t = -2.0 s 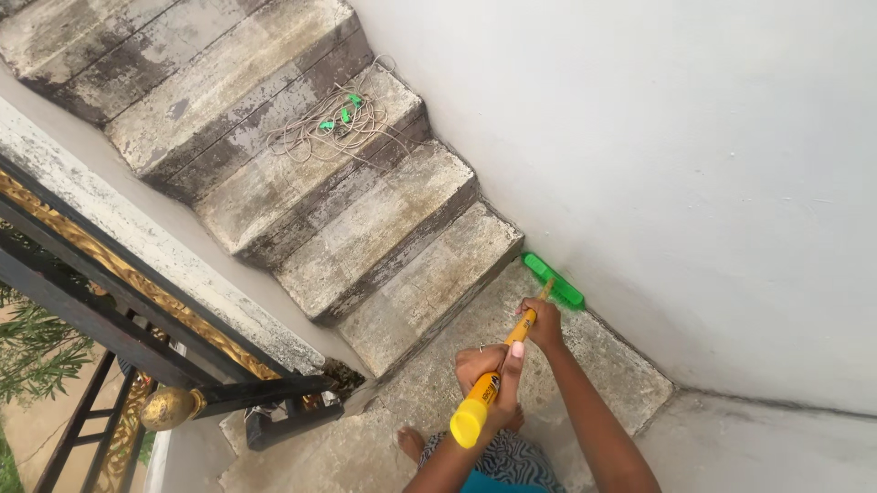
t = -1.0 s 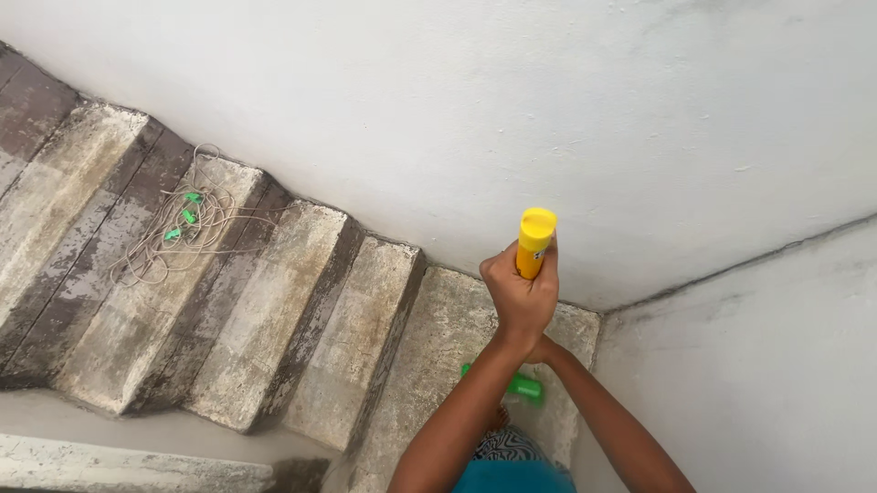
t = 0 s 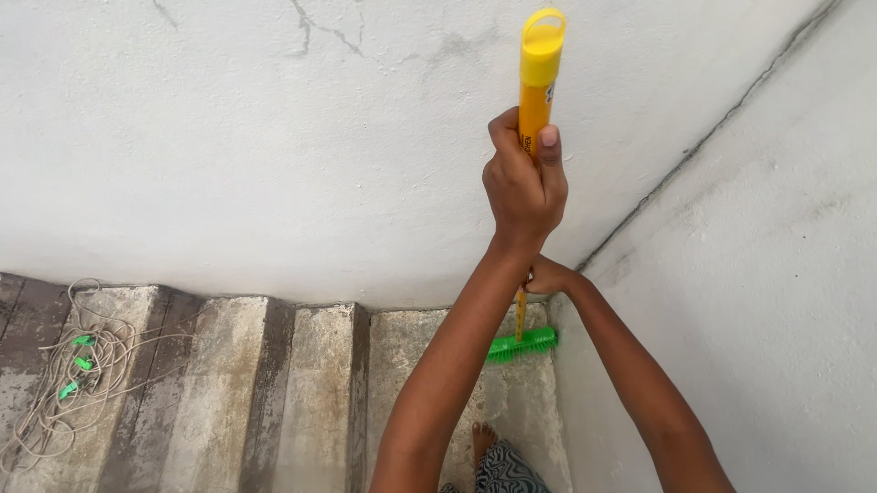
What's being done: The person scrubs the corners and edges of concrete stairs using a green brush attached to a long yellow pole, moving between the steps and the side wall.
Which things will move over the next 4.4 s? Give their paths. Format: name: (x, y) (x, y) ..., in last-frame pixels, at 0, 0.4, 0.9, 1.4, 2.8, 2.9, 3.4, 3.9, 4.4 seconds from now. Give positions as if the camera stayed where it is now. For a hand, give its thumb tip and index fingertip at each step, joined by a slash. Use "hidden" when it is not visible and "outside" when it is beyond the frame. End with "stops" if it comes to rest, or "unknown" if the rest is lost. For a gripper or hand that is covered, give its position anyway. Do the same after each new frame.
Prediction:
green brush with long yellow pole: (526, 274) (547, 278) (533, 261) (521, 290) outside outside outside outside outside
left hand: (553, 136)/(534, 128) (579, 204)/(558, 194) (564, 165)/(545, 160) (541, 270)/(536, 297) outside outside outside outside outside
right hand: (525, 294)/(518, 289) (522, 293)/(527, 297) (512, 276)/(524, 294) (505, 312)/(516, 311) outside outside outside outside outside

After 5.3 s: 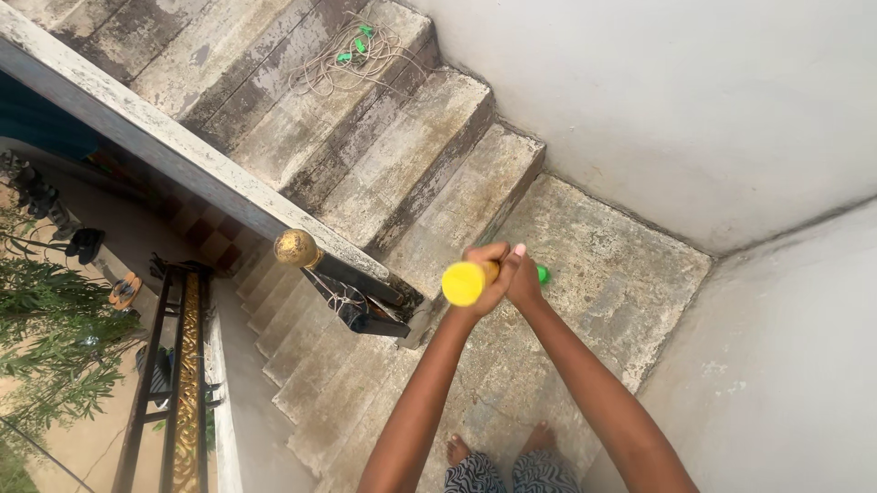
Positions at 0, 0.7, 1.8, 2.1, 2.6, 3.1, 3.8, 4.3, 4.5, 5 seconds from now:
green brush with long yellow pole: (489, 273) (434, 360) (531, 347) (467, 370) (561, 338) (575, 342) (501, 371) (431, 427) (440, 417) (410, 392)
left hand: (519, 253)/(497, 270) (461, 344)/(434, 367) (536, 352)/(513, 367) (500, 363)/(478, 381) (569, 354)/(535, 362) (599, 346)/(579, 349) (526, 401)/(506, 408) (460, 461)/(435, 450) (460, 466)/(434, 463) (424, 420)/(402, 416)
right hand: (487, 265)/(497, 262) (449, 341)/(460, 342) (525, 334)/(531, 333) (481, 362)/(485, 367) (564, 335)/(567, 323) (579, 330)/(592, 322) (517, 380)/(522, 384) (462, 424)/(463, 427) (452, 420)/(456, 427) (442, 402)/(446, 404)

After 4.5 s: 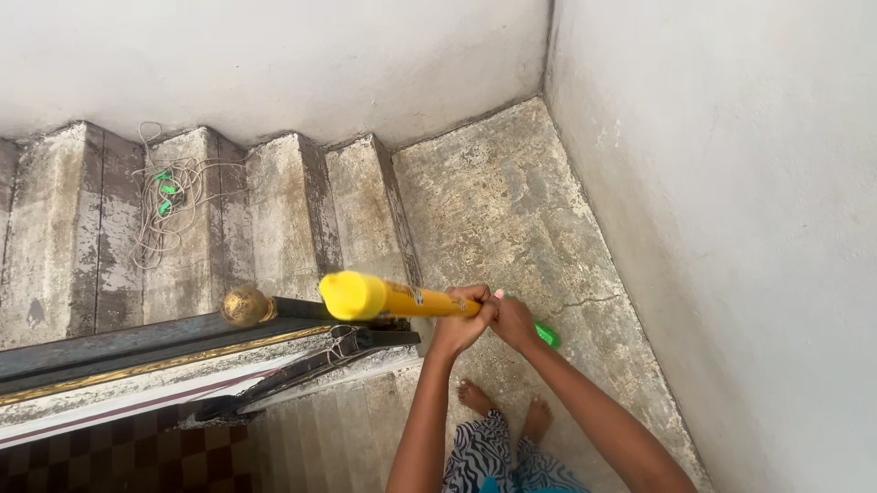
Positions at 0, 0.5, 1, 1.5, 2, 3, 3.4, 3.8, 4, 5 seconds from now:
green brush with long yellow pole: (469, 308) (440, 328) (376, 339) (376, 441) (454, 381) (404, 392) (413, 389) (435, 378) (474, 363) (526, 274)
left hand: (499, 297)/(485, 317) (459, 318)/(444, 334) (379, 339)/(365, 361) (381, 420)/(371, 444) (467, 372)/(454, 385) (397, 377)/(400, 395) (394, 374)/(395, 398) (432, 372)/(432, 390) (482, 353)/(470, 376) (535, 267)/(521, 286)
right hand: (487, 316)/(495, 317) (472, 319)/(476, 318) (408, 349)/(414, 342) (402, 412)/(403, 404) (479, 351)/(482, 351) (409, 382)/(423, 378) (428, 385)/(436, 382) (439, 378)/(454, 374) (483, 364)/(490, 363) (521, 275)/(530, 270)

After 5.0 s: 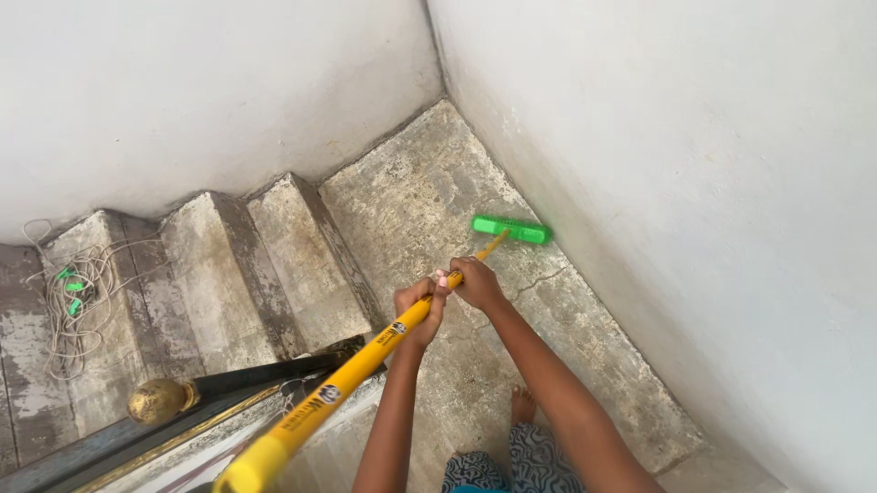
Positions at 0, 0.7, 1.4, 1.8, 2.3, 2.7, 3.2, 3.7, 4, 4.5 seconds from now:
green brush with long yellow pole: (447, 285) (523, 337) (557, 424) (571, 428) (572, 471) outside outside outside outside outside
left hand: (445, 279)/(438, 300) (550, 331)/(530, 342) (603, 438)/(579, 447) (611, 438)/(595, 446) outside outside outside outside outside outside
right hand: (449, 285)/(455, 278) (535, 332)/(540, 323) (557, 414)/(565, 409) (586, 415)/(594, 414) (575, 461)/(587, 443) (785, 477)/(748, 460) outside/(774, 489) outside outside outside/(704, 478)

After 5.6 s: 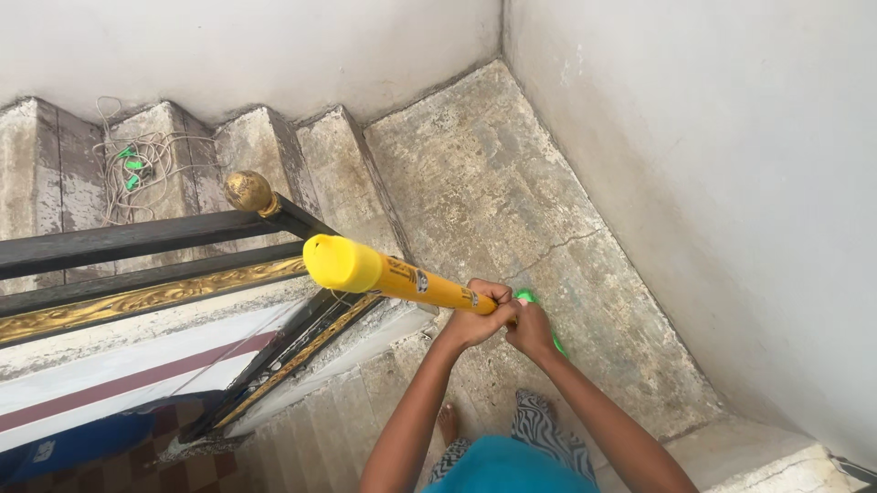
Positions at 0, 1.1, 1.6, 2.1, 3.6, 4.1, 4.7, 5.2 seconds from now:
green brush with long yellow pole: (484, 305) (368, 307) (386, 356) (400, 303) (379, 370) (487, 394) (431, 447) (522, 405)
left hand: (520, 297)/(488, 308) (352, 308)/(334, 331) (384, 339)/(370, 363) (390, 303)/(374, 329) (390, 380)/(361, 390) (466, 428)/(436, 429) (460, 466)/(429, 466) (548, 431)/(521, 441)
right hand: (512, 326)/(511, 317) (417, 307)/(409, 300) (418, 337)/(421, 334) (425, 302)/(427, 298) (412, 375)/(411, 371) (522, 384)/(517, 375) (453, 429)/(459, 424) (561, 391)/(564, 380)

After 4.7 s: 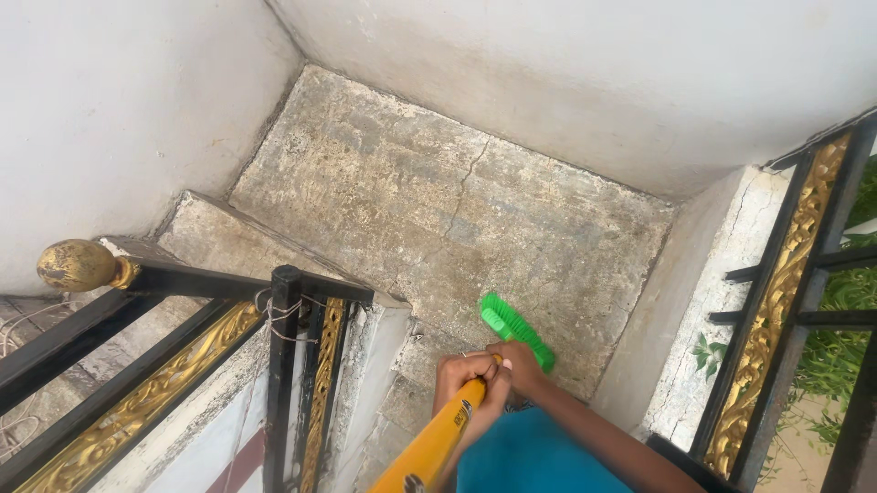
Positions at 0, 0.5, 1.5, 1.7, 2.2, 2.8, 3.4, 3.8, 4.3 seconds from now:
green brush with long yellow pole: (476, 389) (526, 290) (665, 202) (647, 176) (594, 235) (467, 282) (411, 279) (345, 314) (345, 358)
left hand: (504, 365)/(475, 388) (555, 268)/(539, 297) (711, 182)/(698, 209) (700, 153)/(683, 186) (628, 232)/(616, 259) (493, 267)/(478, 292) (411, 263)/(394, 289) (344, 300)/(327, 332) (315, 350)/(316, 383)
right hand: (489, 369)/(490, 361) (553, 267)/(549, 255) (593, 294)/(590, 279) (590, 250)/(596, 224) (553, 318)/(552, 311) (475, 325)/(482, 322) (445, 261)/(445, 259) (387, 336)/(394, 329) (394, 342)/(390, 338)

